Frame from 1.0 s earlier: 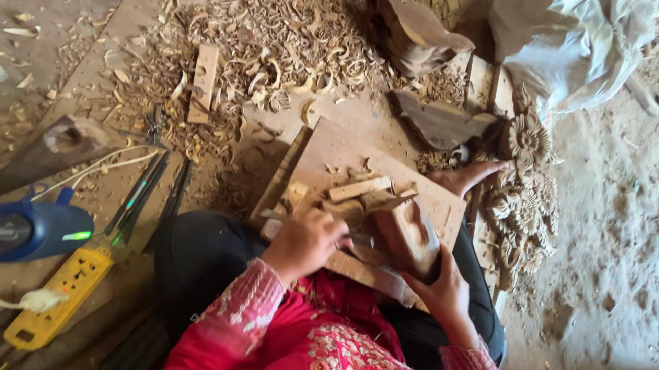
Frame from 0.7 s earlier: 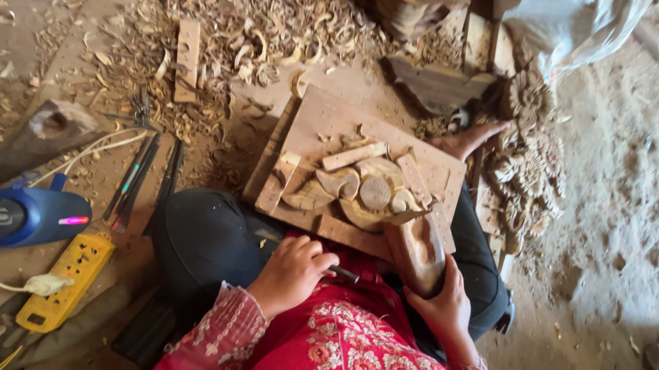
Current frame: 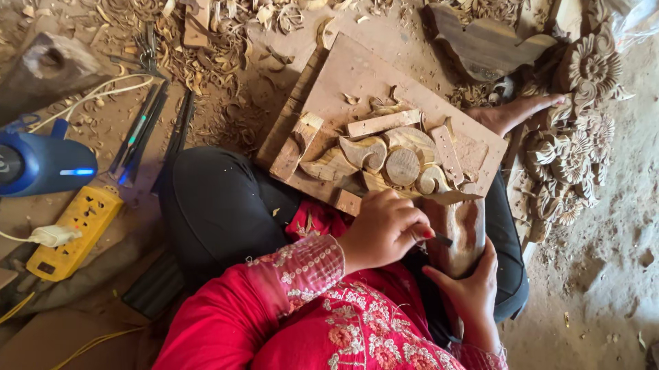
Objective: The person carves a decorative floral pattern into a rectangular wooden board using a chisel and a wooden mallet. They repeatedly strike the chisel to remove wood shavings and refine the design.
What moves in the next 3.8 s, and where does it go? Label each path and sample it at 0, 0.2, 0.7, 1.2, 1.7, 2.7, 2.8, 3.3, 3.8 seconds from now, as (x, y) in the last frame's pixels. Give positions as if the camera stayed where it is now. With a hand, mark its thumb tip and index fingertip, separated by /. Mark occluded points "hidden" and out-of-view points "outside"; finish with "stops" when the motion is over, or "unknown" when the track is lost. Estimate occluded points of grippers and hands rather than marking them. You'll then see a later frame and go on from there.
wooden mallet: (456, 234) (457, 235) (457, 235) (534, 258) (489, 183) (557, 207) (549, 186) (512, 93) (517, 131)
metal chisel: (430, 236) (441, 245) (424, 214) (395, 184) (371, 160) (403, 148) (401, 139) (378, 127) (388, 103)
left hand: (434, 238)/(421, 232) (443, 244)/(430, 241) (425, 215)/(412, 209) (422, 197)/(406, 200) (425, 164)/(410, 177) (431, 141)/(421, 154) (429, 131)/(421, 146) (407, 102)/(398, 124) (400, 92)/(397, 107)
right hand: (430, 268)/(488, 239) (429, 268)/(487, 239) (432, 267)/(488, 241) (485, 276)/(563, 229) (462, 243)/(539, 171) (510, 220)/(588, 180) (504, 194)/(583, 155) (477, 141)/(536, 100) (508, 130)/(522, 97)

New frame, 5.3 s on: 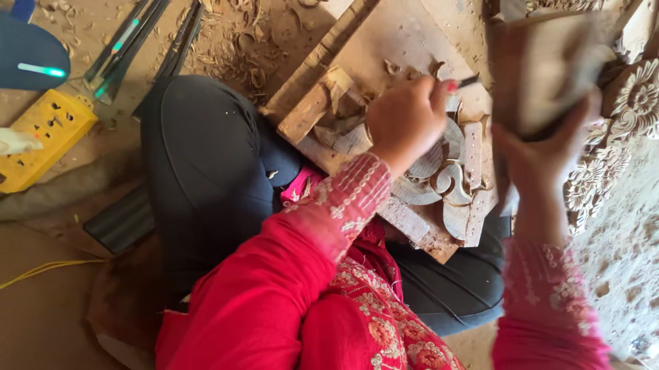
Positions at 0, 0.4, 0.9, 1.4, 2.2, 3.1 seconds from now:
wooden mallet: (544, 82) (572, 88) (543, 135) (501, 186) (409, 174) (409, 174)
metal chisel: (427, 95) (428, 91) (424, 113) (387, 161) (291, 51) (347, 28)
wooden board with floral carving: (396, 123) (396, 123) (396, 123) (396, 123) (415, 139) (406, 154)
left hand: (450, 80)/(432, 99) (454, 74)/(438, 89) (448, 108)/(424, 120) (437, 205)/(408, 187) (303, 45)/(290, 33) (369, 42)/(370, 12)
right hand: (498, 135)/(580, 88) (511, 141)/(603, 100) (483, 168)/(568, 145) (455, 211)/(538, 191) (468, 258)/(483, 248) (494, 233)/(500, 216)

